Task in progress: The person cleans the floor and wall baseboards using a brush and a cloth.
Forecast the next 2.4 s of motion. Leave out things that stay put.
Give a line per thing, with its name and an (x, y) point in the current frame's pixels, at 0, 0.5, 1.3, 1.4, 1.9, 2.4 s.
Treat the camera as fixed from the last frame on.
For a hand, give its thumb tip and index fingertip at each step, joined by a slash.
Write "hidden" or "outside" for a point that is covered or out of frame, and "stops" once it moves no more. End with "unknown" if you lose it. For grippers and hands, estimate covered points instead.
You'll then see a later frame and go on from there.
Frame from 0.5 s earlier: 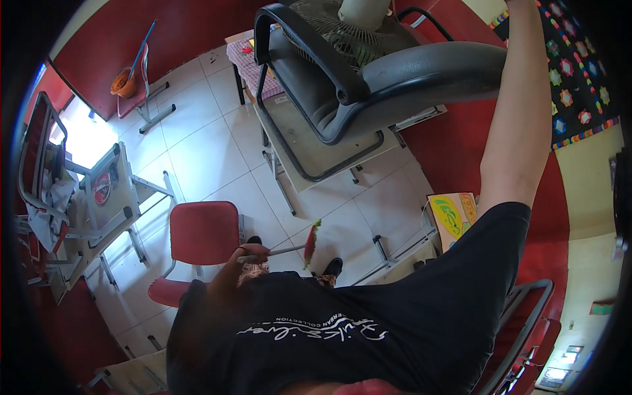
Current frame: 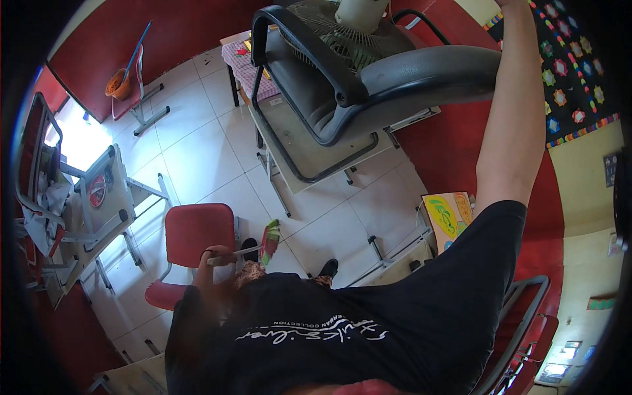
red and green broom with gray handle: (260, 248) (306, 235) (275, 251) (288, 253) (262, 248) (291, 249)
left hand: (227, 274)/(227, 272) (279, 237)/(276, 240) (248, 252)/(248, 250) (257, 255)/(258, 253) (252, 274)/(241, 249) (259, 263)/(260, 260)

